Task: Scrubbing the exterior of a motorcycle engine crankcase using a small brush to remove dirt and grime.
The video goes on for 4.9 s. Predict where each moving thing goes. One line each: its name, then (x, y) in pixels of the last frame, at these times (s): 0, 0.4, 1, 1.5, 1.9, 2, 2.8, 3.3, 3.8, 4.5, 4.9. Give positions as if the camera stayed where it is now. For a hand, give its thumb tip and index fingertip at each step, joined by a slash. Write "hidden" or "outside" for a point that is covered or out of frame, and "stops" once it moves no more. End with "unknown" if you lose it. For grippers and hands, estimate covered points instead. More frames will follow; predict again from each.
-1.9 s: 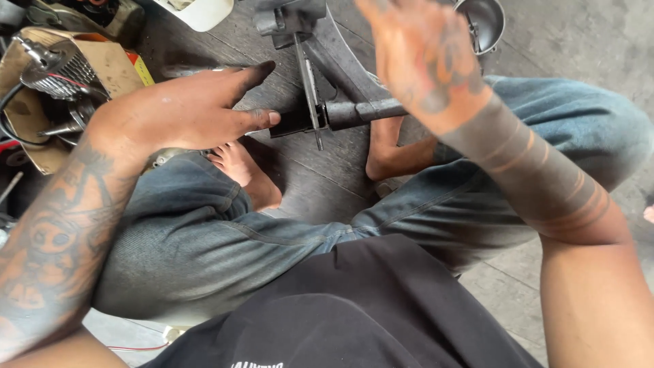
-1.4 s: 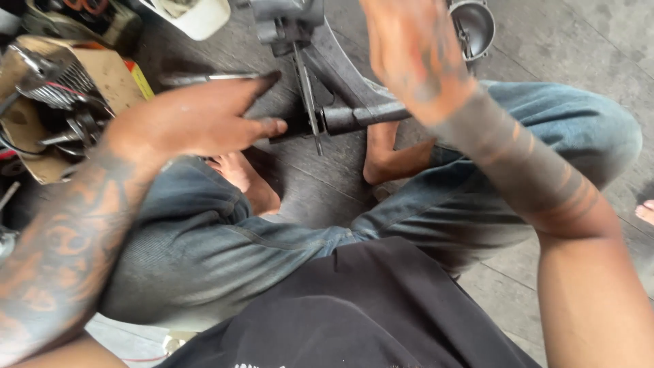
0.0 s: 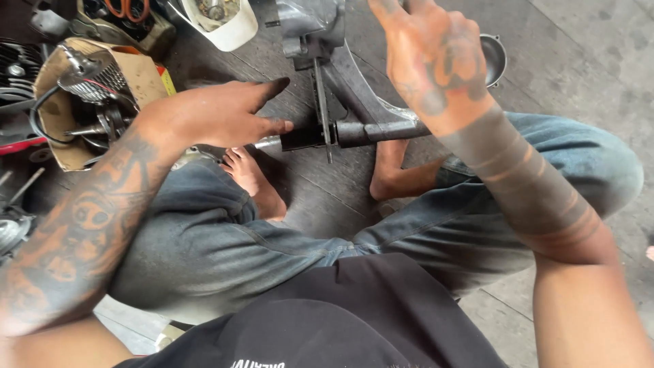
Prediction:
left hand: (281, 124)/(278, 79) (278, 124)/(275, 76) (281, 122)/(275, 75) (278, 121)/(274, 74) (279, 122)/(275, 74) (280, 124)/(280, 78) (279, 124)/(274, 78) (276, 122)/(268, 74) (275, 126)/(272, 78) (295, 115)/(281, 72) (291, 112)/(279, 70)
right hand: (404, 27)/outside (403, 51)/outside (428, 57)/outside (410, 51)/outside (439, 42)/outside (398, 37)/outside (402, 51)/outside (390, 43)/outside (381, 20)/outside outside outside

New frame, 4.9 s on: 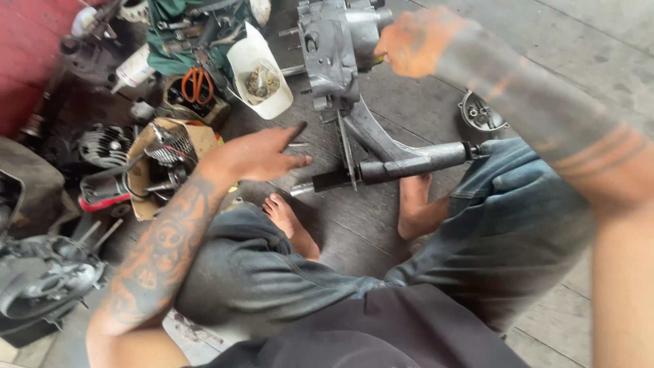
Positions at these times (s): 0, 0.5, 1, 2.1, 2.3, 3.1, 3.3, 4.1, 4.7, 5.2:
small yellow-handled brush: (380, 58) (383, 94) (386, 135) (407, 147) (428, 153) (430, 156) (398, 141) (375, 154) (385, 170) (372, 158)
left hand: (308, 159)/(299, 129) (306, 163)/(300, 136) (284, 171)/(279, 137) (293, 168)/(291, 133) (288, 170)/(285, 137) (296, 172)/(293, 137) (297, 168)/(294, 131) (290, 182)/(288, 143) (285, 183)/(283, 144) (284, 182)/(281, 140)
right hand: (412, 22)/(410, 21) (449, 82)/(450, 84) (406, 210)/(398, 137) (437, 163)/(414, 148) (448, 159)/(424, 147) (460, 173)/(432, 153) (416, 179)/(405, 141) (408, 208)/(383, 154) (408, 210)/(392, 170) (403, 211)/(381, 159)

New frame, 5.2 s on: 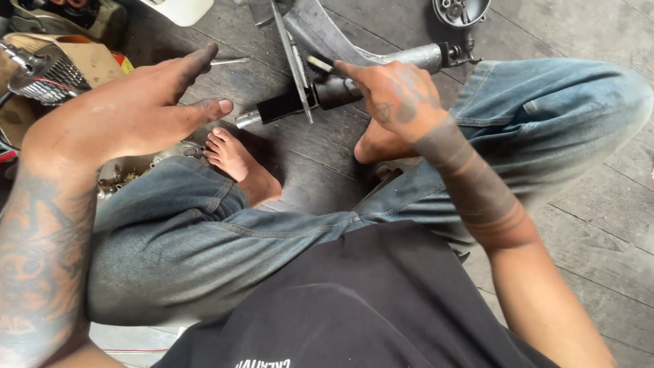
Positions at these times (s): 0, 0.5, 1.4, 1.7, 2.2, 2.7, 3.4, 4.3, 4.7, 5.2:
small yellow-handled brush: (333, 68) (353, 86) (331, 71) (337, 71) (356, 75) (357, 74) (367, 75) (359, 81) (345, 75) (350, 74)
left hand: (218, 110)/(204, 49) (223, 105)/(211, 45) (225, 111)/(216, 54) (223, 111)/(214, 53) (219, 111)/(206, 51) (220, 114)/(208, 57) (223, 112)/(212, 48) (226, 125)/(217, 59) (224, 122)/(215, 60) (216, 118)/(204, 59)
right hand: (375, 135)/(345, 69) (371, 141)/(360, 78) (373, 136)/(346, 71) (375, 140)/(353, 70) (365, 148)/(366, 78) (373, 135)/(366, 71) (369, 148)/(372, 73) (366, 139)/(366, 80) (364, 144)/(356, 72) (379, 131)/(357, 68)

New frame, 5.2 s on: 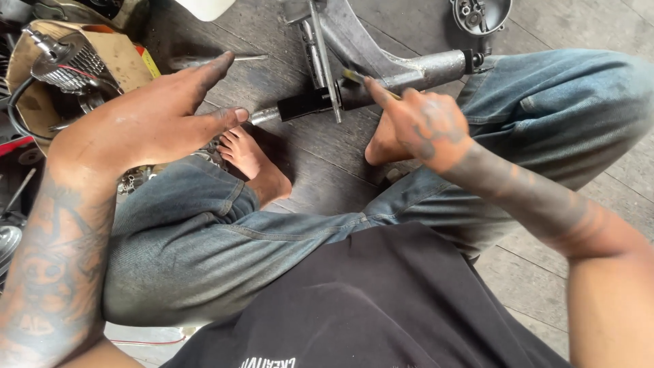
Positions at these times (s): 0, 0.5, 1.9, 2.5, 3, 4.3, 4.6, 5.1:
small yellow-handled brush: (365, 81) (372, 84) (358, 78) (348, 57) (347, 77) (340, 71) stops
left hand: (233, 119)/(223, 60) (242, 126)/(236, 61) (234, 124)/(227, 63) (235, 119)/(226, 55) (240, 121)/(230, 51) (240, 124)/(229, 55) stops
right hand: (391, 138)/(372, 74) (378, 154)/(373, 80) (377, 151)/(367, 77) (370, 69)/(378, 63) (364, 150)/(380, 101) (362, 119)/(376, 86) (364, 154)/(366, 87) (364, 147)/(372, 91)

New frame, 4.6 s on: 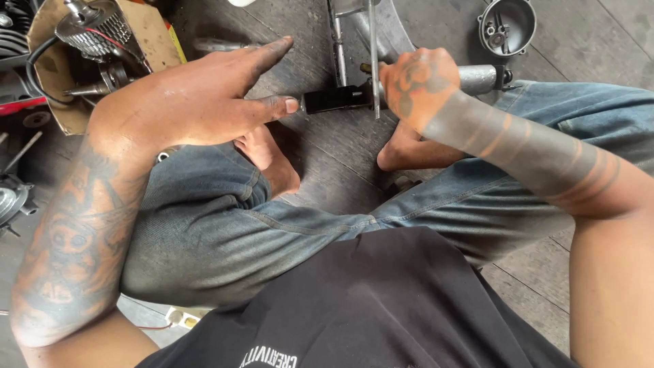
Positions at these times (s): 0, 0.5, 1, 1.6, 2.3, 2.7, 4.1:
small yellow-handled brush: (373, 70) (372, 73) (401, 34) (391, 30) (394, 14) outside outside
left hand: (278, 107)/(275, 38) (276, 104)/(272, 36) (276, 105)/(273, 37) (274, 94)/(270, 37) (285, 68)/(274, 20) (275, 65)/(265, 26) outside
right hand: (386, 156)/(398, 90) (387, 149)/(403, 95) (459, 41)/(443, 18) (420, 51)/(394, 26) (417, 51)/(400, 8) outside (393, 7)/outside

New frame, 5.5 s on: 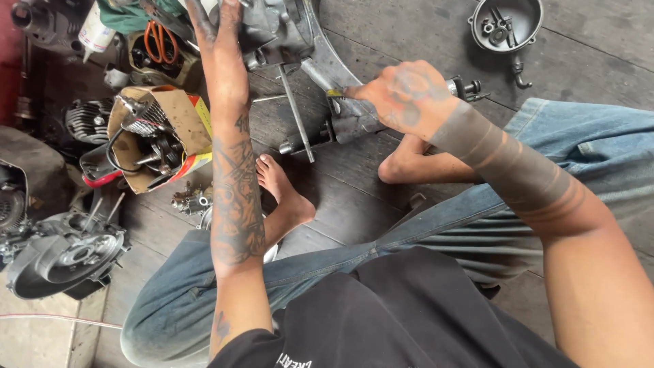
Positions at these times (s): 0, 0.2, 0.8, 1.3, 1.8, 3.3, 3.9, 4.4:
small yellow-handled brush: (347, 93) (319, 61) (362, 28) (352, 48) (343, 53) (336, 49) (334, 45) (329, 48)
right hand: (374, 127)/(346, 88) (342, 65)/(323, 61) (362, 40)/(344, 34) (346, 52)/(333, 48) (329, 57)/(318, 49) (340, 51)/(335, 45) (345, 43)/(340, 40) (338, 54)/(332, 50)

